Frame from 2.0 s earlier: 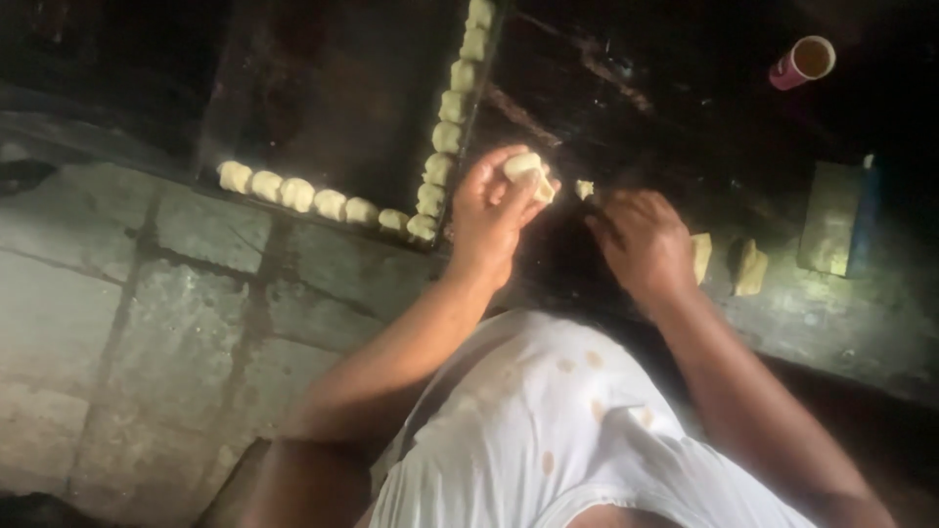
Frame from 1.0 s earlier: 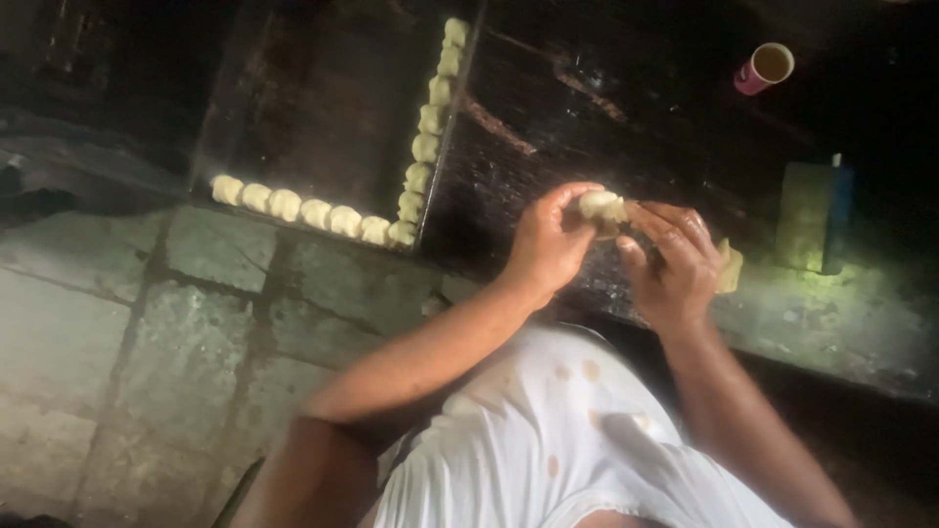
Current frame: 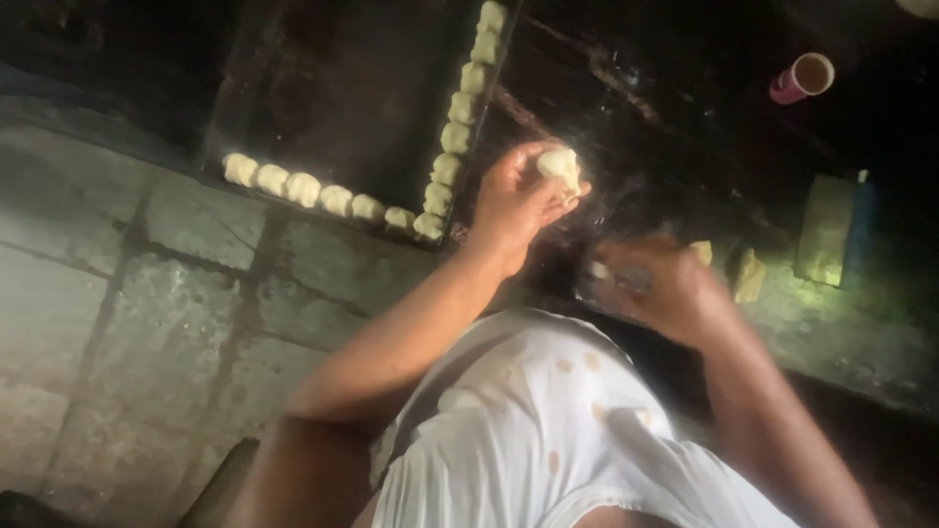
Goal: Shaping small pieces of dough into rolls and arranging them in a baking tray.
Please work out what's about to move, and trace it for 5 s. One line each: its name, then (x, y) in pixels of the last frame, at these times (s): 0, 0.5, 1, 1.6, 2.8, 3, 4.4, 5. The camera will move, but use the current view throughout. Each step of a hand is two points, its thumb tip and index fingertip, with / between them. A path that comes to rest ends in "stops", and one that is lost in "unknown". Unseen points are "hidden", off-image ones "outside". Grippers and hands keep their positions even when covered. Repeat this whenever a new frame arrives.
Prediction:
pale dough piece: (559, 169) (595, 200) (565, 232) (522, 203) hidden hidden hidden hidden
pale dough piece: (701, 252) (701, 252) (701, 252) (701, 252) (701, 252) (701, 252) (597, 232) (600, 250)
left hand: (563, 178)/(559, 151) (595, 214)/(599, 184) (558, 208)/(536, 146) (360, 207)/(359, 178) (345, 182)/(345, 161) (423, 181)/(429, 158) (603, 234)/(613, 221) (610, 246)/(619, 233)
right hand: (600, 290)/(600, 251) (611, 242)/(608, 234) (581, 227)/(580, 212) (526, 200)/(528, 178) (719, 113)/(719, 109) (794, 216)/(787, 211) (669, 246)/(668, 235) (667, 244)/(669, 233)

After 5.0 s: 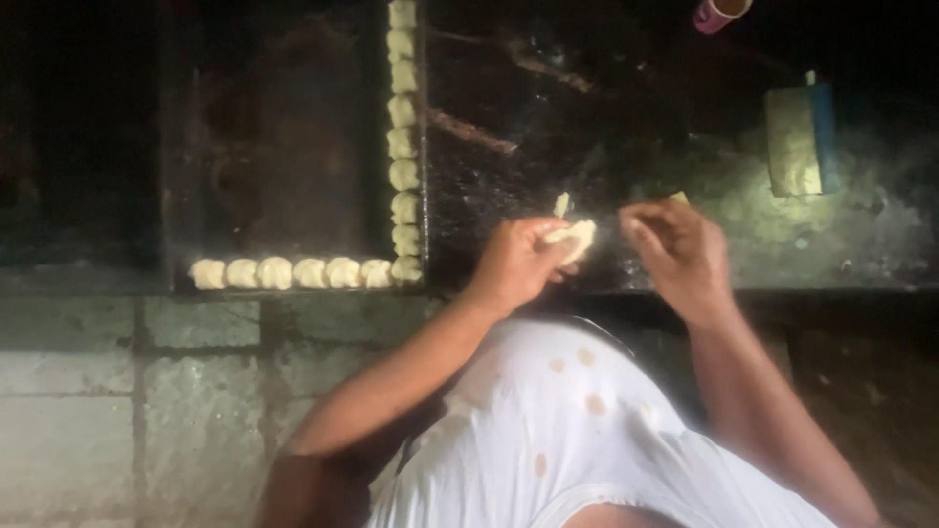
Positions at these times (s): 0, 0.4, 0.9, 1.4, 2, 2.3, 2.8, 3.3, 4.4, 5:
pale dough piece: (574, 241) (651, 179) (645, 206) (638, 202) (632, 221) (641, 221) (625, 217) (597, 198) (590, 203) (594, 233)
left hand: (576, 243)/(582, 227) (658, 184)/(653, 166) (653, 193)/(657, 183) (654, 213)/(656, 209) (632, 232)/(630, 233) (638, 247)/(641, 190) (637, 223)/(649, 214) (605, 206)/(607, 184) (601, 222)/(606, 201) (566, 226)/(554, 180)
right hand: (630, 227)/(630, 215) (656, 238)/(659, 212) (690, 223)/(679, 210) (663, 189)/(674, 177) (636, 203)/(633, 170) (659, 219)/(659, 210) (643, 252)/(660, 237) (660, 235)/(676, 230) (619, 244)/(630, 237) (601, 228)/(601, 224)

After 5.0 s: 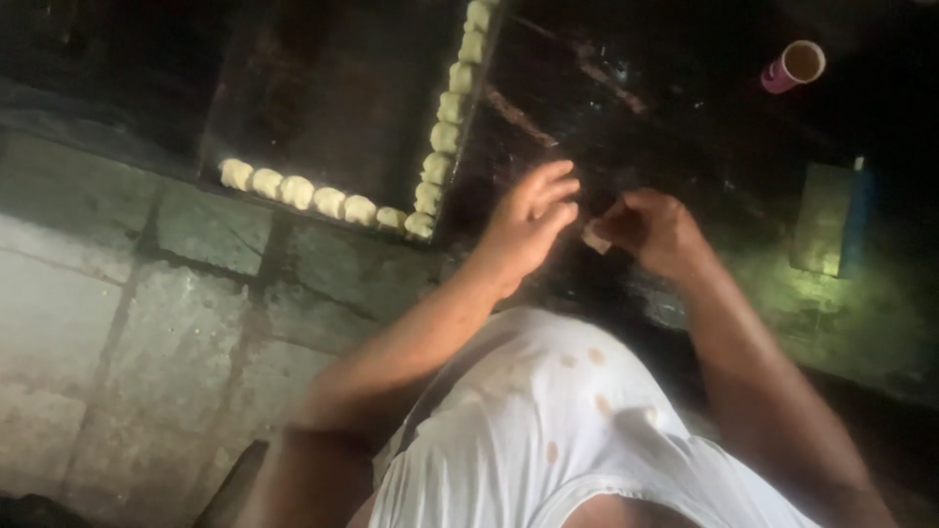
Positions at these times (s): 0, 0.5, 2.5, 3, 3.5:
left hand: (571, 209)/(571, 165) (426, 209)/(432, 178) (493, 217)/(490, 189) unknown
right hand: (605, 227)/(605, 224) (607, 250)/(620, 207) (653, 289)/(647, 264) unknown

